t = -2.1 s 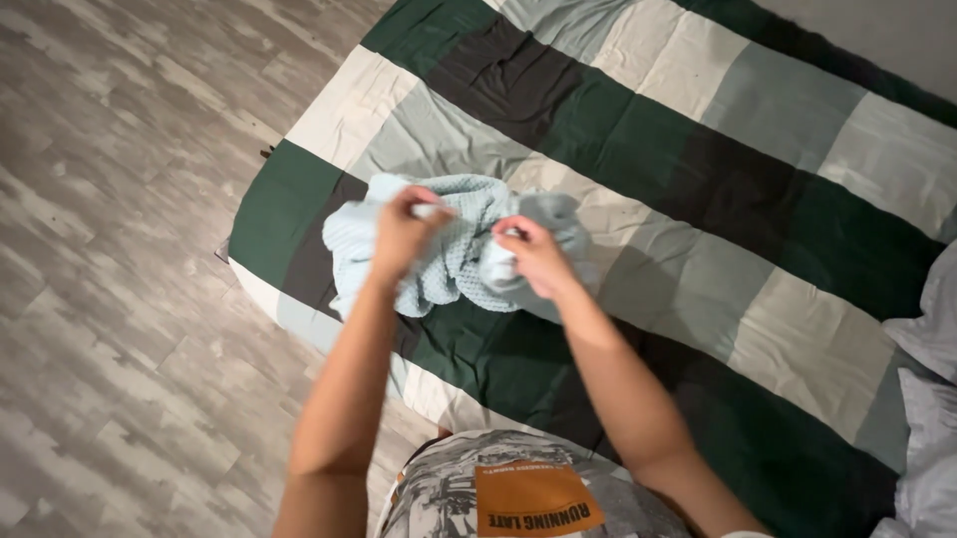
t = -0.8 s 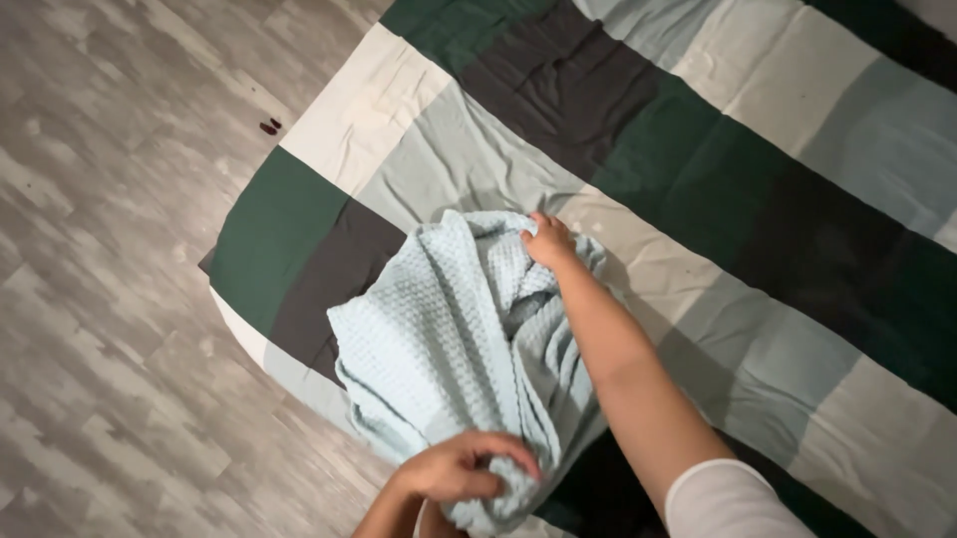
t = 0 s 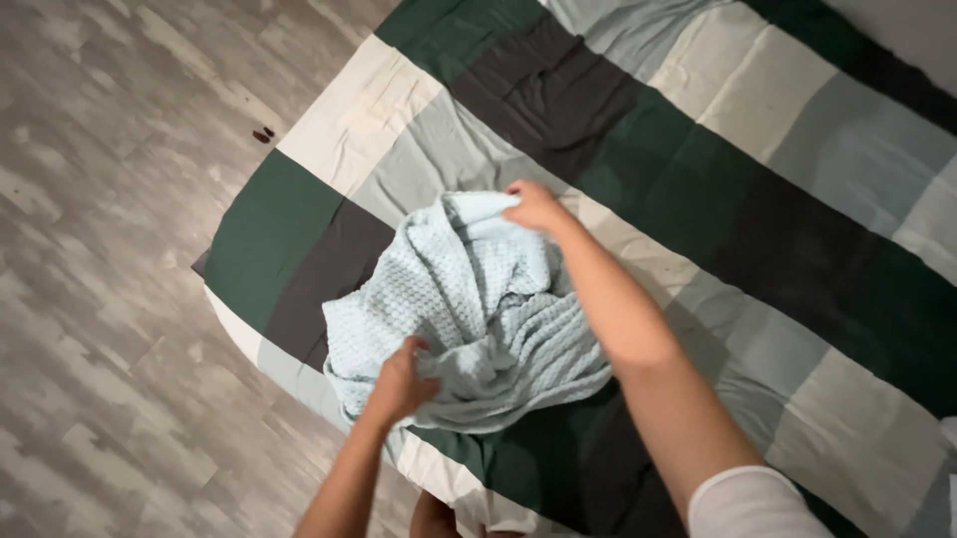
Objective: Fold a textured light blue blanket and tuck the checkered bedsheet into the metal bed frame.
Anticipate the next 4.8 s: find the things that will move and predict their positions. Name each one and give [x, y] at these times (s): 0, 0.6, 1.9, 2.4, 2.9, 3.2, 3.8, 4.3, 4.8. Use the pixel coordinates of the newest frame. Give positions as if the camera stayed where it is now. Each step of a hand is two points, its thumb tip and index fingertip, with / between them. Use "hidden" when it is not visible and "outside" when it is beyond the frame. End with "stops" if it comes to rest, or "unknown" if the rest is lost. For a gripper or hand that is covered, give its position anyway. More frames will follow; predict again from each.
light blue textured blanket: [467, 314] [520, 190] [472, 318] [450, 292] [526, 92] [589, 109] [509, 259] [510, 264] [527, 229]
left hand: [433, 379]/[425, 348] [163, 162]/[148, 140] [377, 268]/[381, 247] [377, 325]/[369, 300] outside outside [246, 287]/[247, 269] [297, 225]/[294, 215] [368, 186]/[323, 145]
right hand: [503, 215]/[506, 196] [939, 62]/outside [527, 353]/[537, 343] [500, 374]/[492, 386] outside outside [731, 404]/[719, 397] [740, 318]/[723, 310] [772, 288]/[746, 280]

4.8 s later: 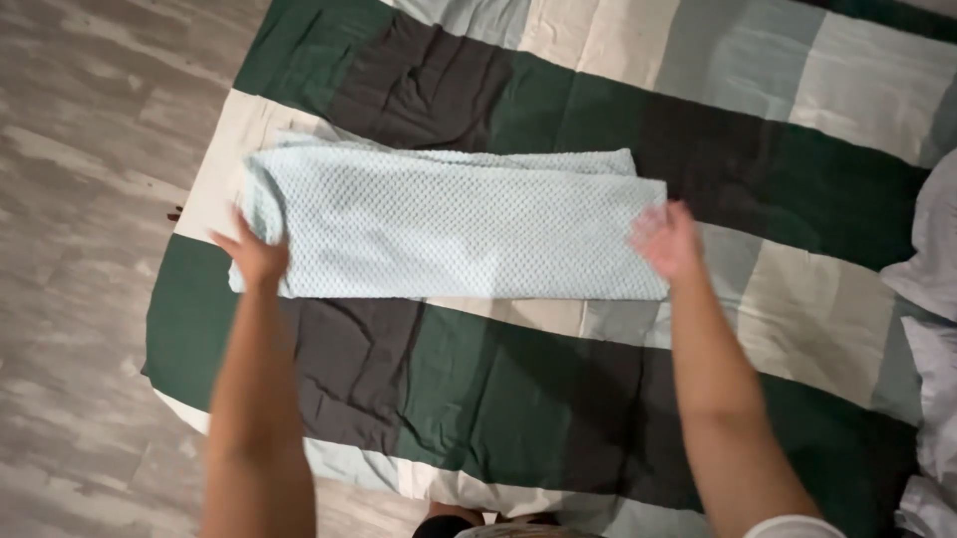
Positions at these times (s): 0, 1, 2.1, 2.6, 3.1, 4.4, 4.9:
light blue textured blanket: [452, 224] [463, 250] [460, 251] [455, 246] [459, 253] [464, 285] [433, 283]
left hand: [288, 232]/[230, 207] [493, 240]/[502, 217] [545, 203]/[537, 189] [426, 246]/[411, 208] [280, 307]/[236, 288] [290, 279]/[221, 279] [191, 269]/[193, 267]
right hand: [677, 203]/[654, 204] [619, 264]/[623, 246] [643, 210]/[636, 196] [524, 251]/[522, 209] [434, 326]/[398, 304] [453, 276]/[457, 220] [417, 231]/[419, 214]

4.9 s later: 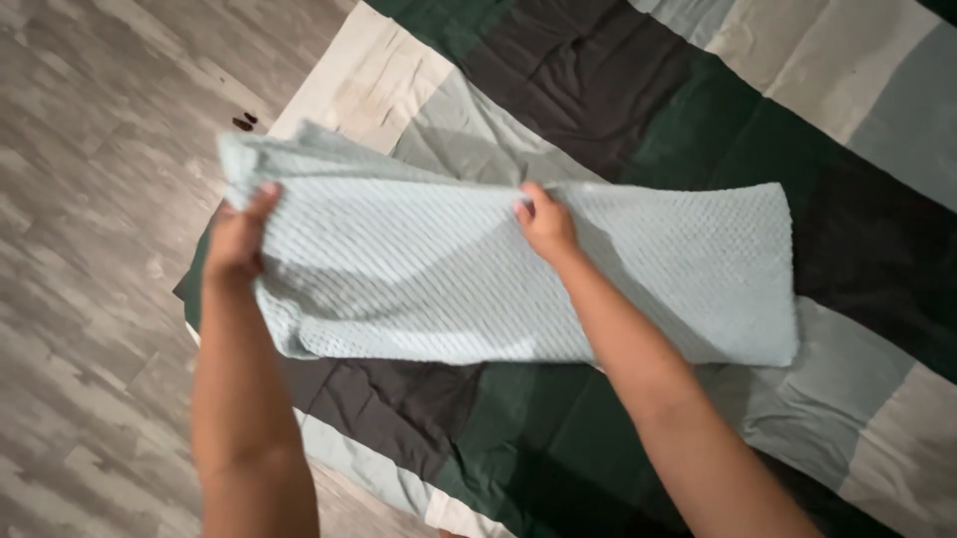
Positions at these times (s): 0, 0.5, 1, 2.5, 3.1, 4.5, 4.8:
light blue textured blanket: [516, 269] [517, 257] [517, 257] [452, 239] [466, 247] [453, 261] [517, 263]
left hand: [274, 187]/[275, 183] [437, 304]/[436, 260] [550, 289]/[568, 262] [437, 317]/[429, 321] [336, 311]/[335, 304] [314, 275]/[318, 260] [546, 315]/[523, 241]
right hand: [516, 207]/[524, 187] [549, 292]/[561, 258] [639, 327]/[654, 309] [527, 332]/[535, 293] [395, 363]/[385, 316] [402, 315]/[402, 283] [607, 271]/[584, 242]

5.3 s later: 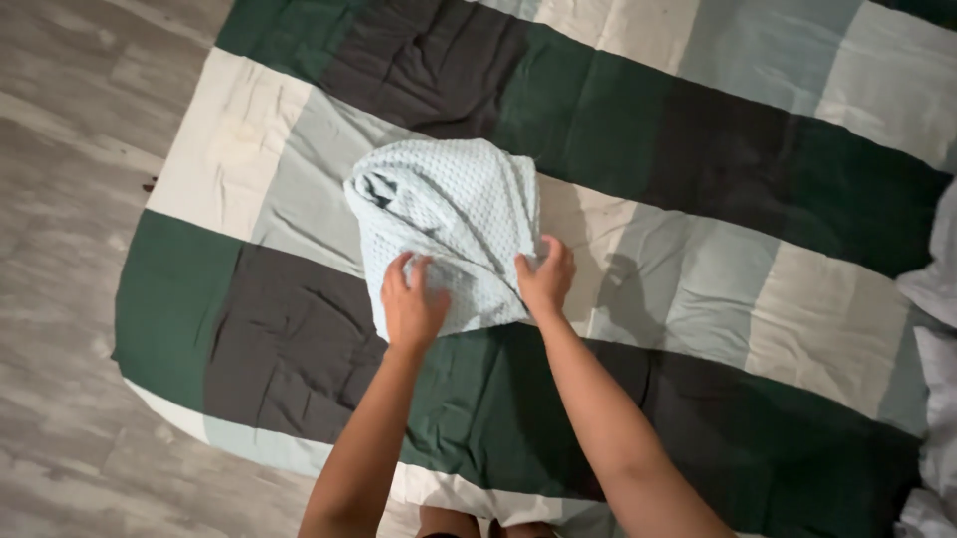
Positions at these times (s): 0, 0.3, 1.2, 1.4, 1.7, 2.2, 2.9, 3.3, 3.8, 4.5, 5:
light blue textured blanket: [449, 232] [452, 242] [462, 238] [461, 242] [448, 243] [454, 247] [465, 189] [481, 272] [492, 280] [473, 274] [491, 304]
left hand: [449, 295]/[434, 259] [442, 313]/[439, 281] [420, 197]/[397, 186] [451, 191]/[434, 176] [476, 176]/[465, 153] [431, 206]/[405, 172] [497, 207]/[458, 145] [501, 375]/[527, 346] [449, 270]/[409, 260] [433, 293]/[387, 278] [451, 331]/[465, 329]
right hand: [518, 256]/[546, 236] [446, 219]/[444, 210] [476, 178]/[471, 156] [487, 164]/[496, 153] [489, 167]/[494, 152] [480, 241]/[507, 214] [515, 201]/[561, 176] [594, 264]/[574, 281] [544, 277]/[565, 277] [552, 295]/[574, 292] [580, 329]/[556, 333]

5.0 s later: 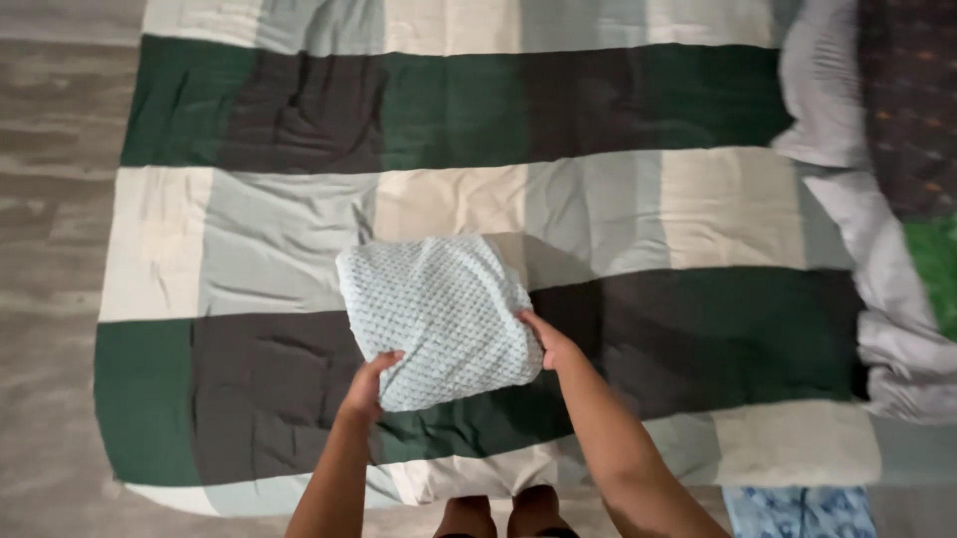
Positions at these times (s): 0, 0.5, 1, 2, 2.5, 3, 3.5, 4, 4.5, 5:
light blue textured blanket: [440, 320] [565, 309] [790, 271] outside stops
green, grey and white checkered bedsheet: [464, 164] [464, 164] [464, 164] [464, 164] [464, 164] [464, 164] [476, 222] [500, 224] [503, 228] [522, 234]
left hand: [399, 358]/[415, 352] [506, 338]/[525, 327] [754, 292]/[762, 276] [859, 197]/[839, 194] [654, 311]/[646, 304] [569, 390]/[569, 378] [566, 406]/[563, 391] [580, 404]/[575, 405] [563, 423]/[557, 417] [688, 454]/[672, 420]
right hand: [519, 310]/[504, 322] [671, 328]/[634, 320] [939, 311]/[896, 290] outside [790, 260]/[773, 258] [648, 353]/[642, 338] [660, 387]/[662, 365] [685, 381]/[692, 381] [684, 417]/[682, 416] [770, 449]/[783, 408]

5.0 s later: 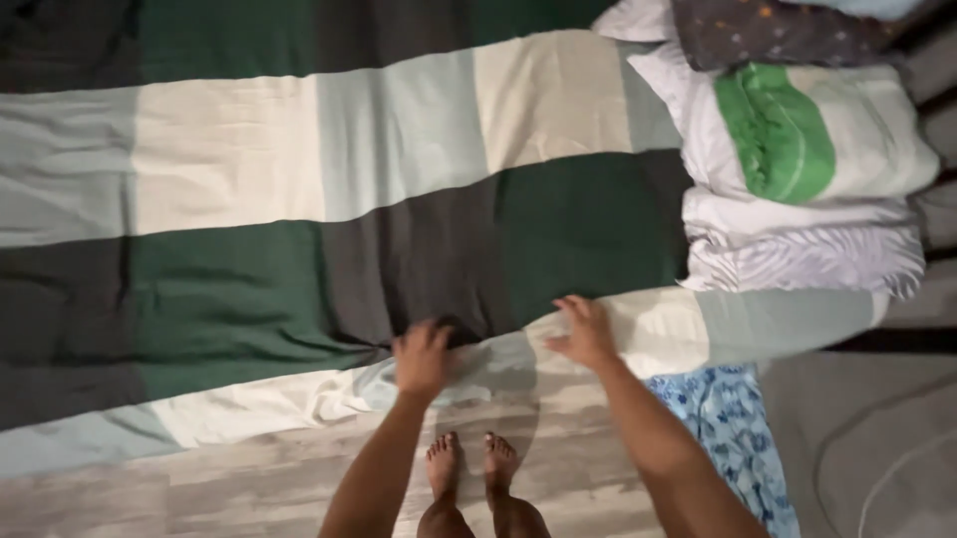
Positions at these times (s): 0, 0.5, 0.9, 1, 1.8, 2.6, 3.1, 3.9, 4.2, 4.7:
green, grey and white checkered bedsheet: [307, 157] [340, 158] [346, 152] [347, 143] [286, 137] [286, 137] [299, 125] [286, 137] [287, 129] [283, 143]
left hand: [461, 357]/[445, 325] [517, 342]/[514, 336] [512, 360]/[511, 359] [510, 357]/[511, 352] [280, 457]/[255, 439] [159, 416]/[147, 386] [104, 379]/[106, 365] [116, 374]/[113, 360] [119, 373]/[123, 364] [118, 378]/[115, 357]
right hand: [547, 341]/[556, 300] [593, 321]/[598, 319] [593, 342]/[598, 342] [591, 344]/[596, 344] [392, 354]/[390, 339] [265, 348]/[256, 323] [233, 347]/[226, 308] [227, 308]/[230, 308] [234, 312]/[238, 305] [251, 355]/[250, 356]

